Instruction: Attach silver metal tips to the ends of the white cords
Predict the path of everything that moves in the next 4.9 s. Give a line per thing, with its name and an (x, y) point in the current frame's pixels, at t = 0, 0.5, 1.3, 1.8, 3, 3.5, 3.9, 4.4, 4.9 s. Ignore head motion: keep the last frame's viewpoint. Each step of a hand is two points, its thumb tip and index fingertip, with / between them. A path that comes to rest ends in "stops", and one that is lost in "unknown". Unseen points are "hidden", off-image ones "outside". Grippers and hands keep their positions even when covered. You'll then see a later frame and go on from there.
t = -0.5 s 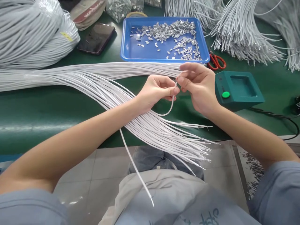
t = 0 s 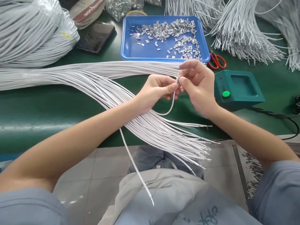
white cord: (172, 105) (171, 104) (163, 101) (166, 96) (165, 100) (176, 102) (176, 103) stops
small silver metal tip: (179, 76) (176, 75) (176, 79) (175, 71) (173, 71) (186, 84) (185, 83) (185, 86) (181, 81)
left hand: (185, 82)/(179, 90) (186, 82)/(177, 90) (172, 83)/(174, 90) (179, 73)/(176, 79) (168, 77)/(173, 78) (184, 89)/(186, 81) (184, 92)/(185, 84) (184, 92)/(185, 85) (182, 89)/(183, 81)
right hand: (176, 76)/(179, 72) (182, 69)/(177, 66) (177, 84)/(182, 75) (179, 76)/(175, 61) (181, 74)/(183, 82) (195, 92)/(196, 88) (198, 90)/(198, 89) (199, 82)/(196, 75) (212, 74)/(199, 65)

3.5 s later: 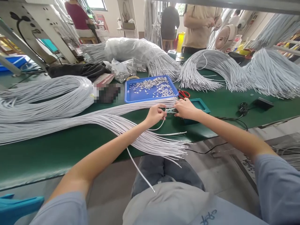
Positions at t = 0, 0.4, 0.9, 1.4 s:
right hand: (175, 114)/(175, 111) (176, 112)/(177, 112) (175, 107)/(173, 104) (180, 102)/(173, 99)

